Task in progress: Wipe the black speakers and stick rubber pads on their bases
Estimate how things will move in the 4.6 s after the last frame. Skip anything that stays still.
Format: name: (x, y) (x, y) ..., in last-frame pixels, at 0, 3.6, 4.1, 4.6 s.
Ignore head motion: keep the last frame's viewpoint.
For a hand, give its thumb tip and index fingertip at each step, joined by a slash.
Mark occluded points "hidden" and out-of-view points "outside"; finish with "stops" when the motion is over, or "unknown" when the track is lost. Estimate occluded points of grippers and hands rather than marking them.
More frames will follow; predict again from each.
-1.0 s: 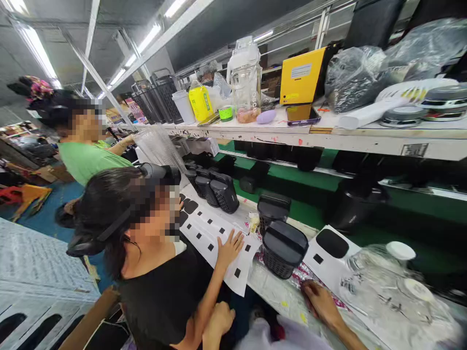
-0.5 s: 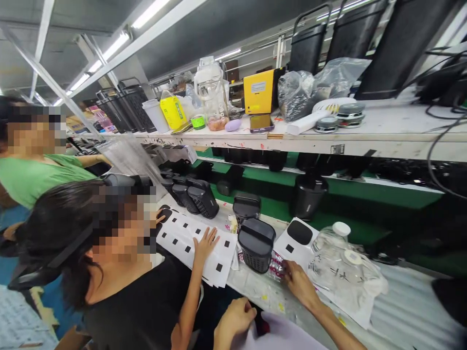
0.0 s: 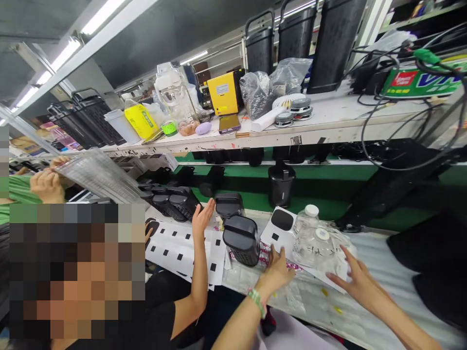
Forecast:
right hand: (327, 271)/(337, 252) outside outside outside

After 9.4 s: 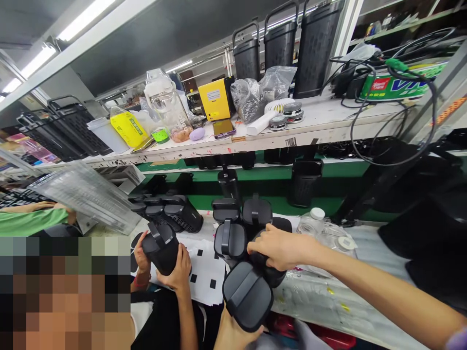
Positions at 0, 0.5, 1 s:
right hand: (270, 262)/(250, 256) (288, 264)/(272, 242) (289, 267)/(276, 244)

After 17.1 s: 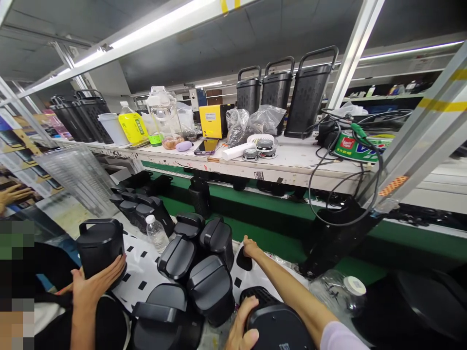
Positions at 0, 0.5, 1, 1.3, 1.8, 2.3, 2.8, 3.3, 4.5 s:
black speaker with handle: (276, 326) (274, 319) (272, 310) (270, 305) (274, 315) (272, 306) (271, 305) (280, 311) (284, 314)
black rubber pad with square hole: hidden hidden (251, 221) (286, 267) (269, 273) (262, 265) (314, 282) (292, 301) (284, 305)

